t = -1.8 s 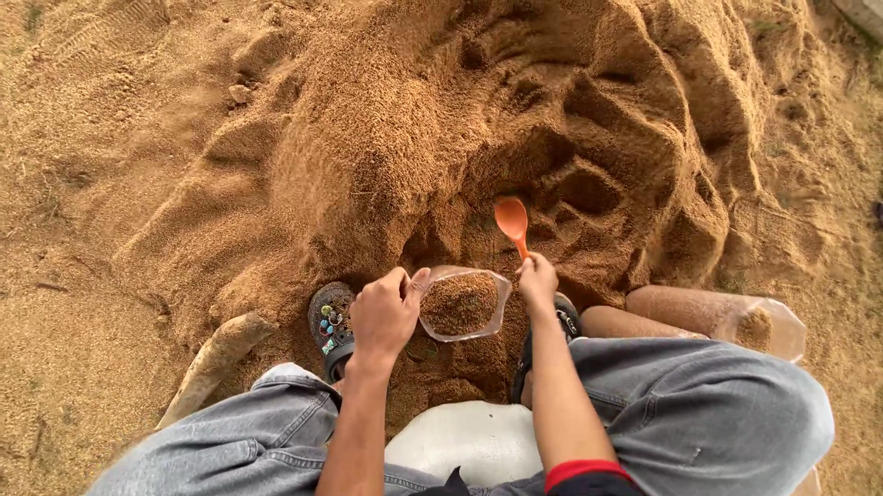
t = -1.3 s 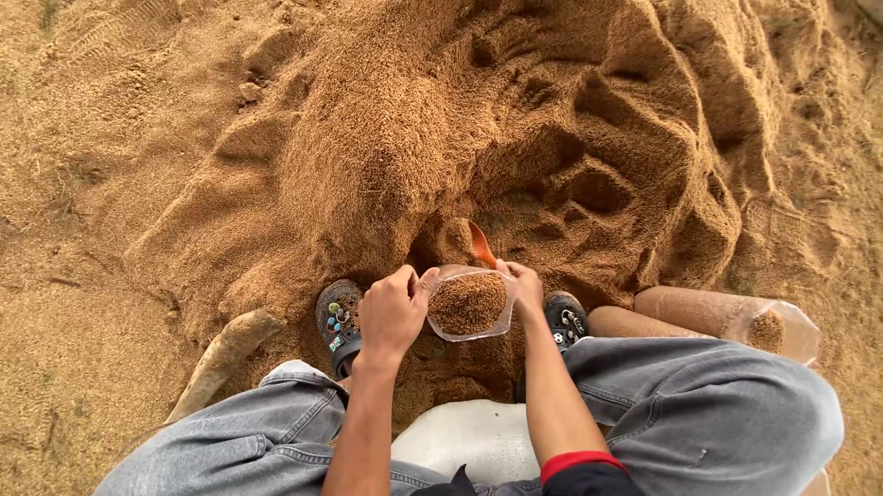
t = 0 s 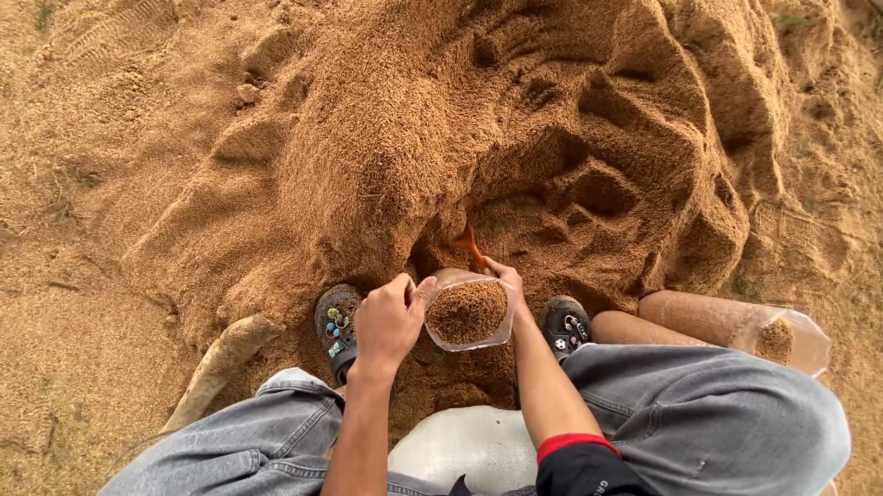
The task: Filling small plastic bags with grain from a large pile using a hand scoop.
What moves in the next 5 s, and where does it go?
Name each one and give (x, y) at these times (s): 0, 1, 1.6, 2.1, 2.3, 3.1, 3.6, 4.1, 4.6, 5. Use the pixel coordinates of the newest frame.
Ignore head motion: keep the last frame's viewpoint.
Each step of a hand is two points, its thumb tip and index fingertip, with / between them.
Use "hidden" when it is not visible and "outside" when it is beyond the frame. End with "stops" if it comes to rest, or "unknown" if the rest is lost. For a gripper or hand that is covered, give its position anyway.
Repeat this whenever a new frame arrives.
orange plastic scoop: (469, 242) (524, 217) (467, 241) (478, 246) (507, 246) (505, 234) (444, 259) (486, 245) (536, 200) (574, 236)
left hand: (434, 275)/(414, 312) (429, 277)/(409, 313) (426, 275)/(409, 313) (425, 275)/(407, 312) (425, 276)/(407, 311) (429, 283)/(407, 317) (421, 288)/(401, 318) stops
right hand: (483, 274)/(481, 262) (557, 255)/(552, 242) (487, 275)/(481, 269) (501, 254)/(504, 264) (538, 252)/(537, 269) (524, 262)/(522, 259) (466, 269)/(463, 273) (520, 246)/(522, 259) (577, 235)/(571, 235) (560, 279)/(563, 266)

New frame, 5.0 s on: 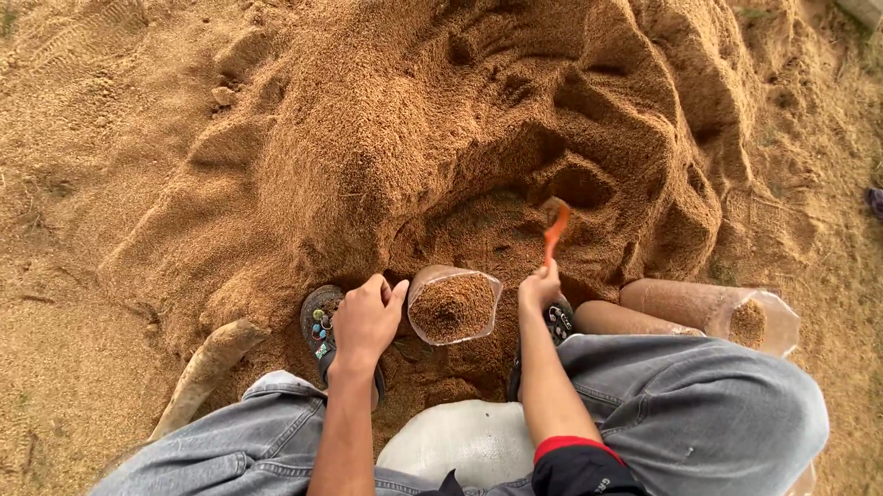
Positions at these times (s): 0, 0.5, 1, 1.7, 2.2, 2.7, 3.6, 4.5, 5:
orange plastic scoop: (555, 229) (524, 204) (469, 211) (498, 244) (526, 212) (492, 253) (496, 244) (489, 255) (485, 252)
left hand: (404, 282)/(389, 310) (439, 295)/(409, 312) (430, 282)/(418, 307) (424, 277)/(411, 301) (430, 263)/(416, 298) (412, 311)/(406, 319) (405, 307)/(409, 322) (417, 311)/(413, 321) (412, 310)/(412, 327)
right hand: (543, 271)/(545, 259) (518, 241)/(519, 233) (477, 245)/(474, 241) (535, 252)/(532, 269) (562, 263)/(542, 264) (503, 294)/(503, 303) (505, 290)/(500, 302) (500, 295)/(499, 307) (500, 300)/(498, 303)

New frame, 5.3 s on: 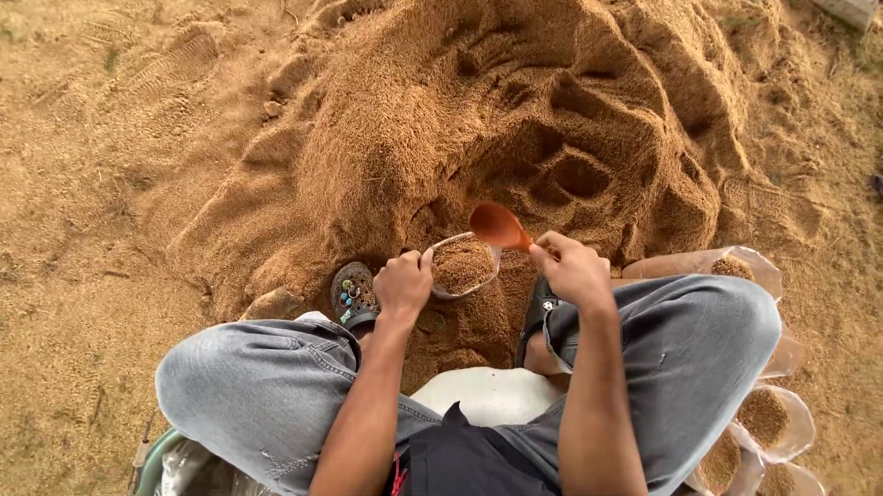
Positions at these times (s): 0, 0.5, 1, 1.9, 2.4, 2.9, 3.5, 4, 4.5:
orange plastic scoop: (508, 231) (465, 269) (476, 260) (475, 246) (478, 265) (475, 246) (460, 228) (702, 150) (788, 470)
clear plastic bag of grain: (462, 266) (461, 259) (465, 265) (465, 263) (464, 264) (461, 266) (449, 267) (558, 181) outside
left hand: (432, 253)/(424, 273) (433, 251)/(424, 273) (434, 251)/(428, 273) (444, 269)/(428, 281) (447, 299)/(441, 314) (442, 294)/(433, 308) (417, 274)/(402, 278) (454, 115)/(457, 146) (608, 51)/(622, 57)
right hand: (530, 248)/(531, 251) (490, 268)/(491, 272) (506, 266)/(505, 270) (501, 239)/(503, 244) (496, 250)/(500, 250) (505, 240)/(510, 245) (495, 251)/(491, 253) (726, 214)/(698, 232) outside

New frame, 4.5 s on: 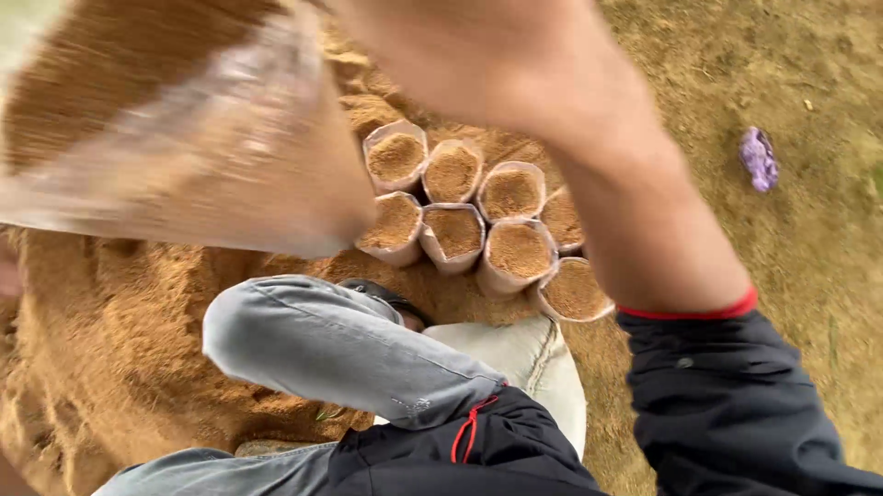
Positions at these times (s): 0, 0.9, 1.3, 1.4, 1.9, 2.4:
orange plastic scoop: (389, 306) (744, 307) (666, 295) (662, 309) (654, 298) (654, 300)
clear plastic bag of grain: (172, 131) (688, 324) (636, 321) (629, 331) (633, 327) (637, 336)
left hand: outside/(8, 234) (629, 325)/(624, 339) (585, 342)/(582, 352) (585, 342)/(581, 352) (587, 344)/(585, 356) (598, 344)/(587, 357)
right hand: (454, 29)/(427, 50) (751, 341)/(745, 354) (685, 322)/(681, 325) (685, 318)/(678, 322) (684, 312)/(677, 323) (674, 317)/(676, 320)

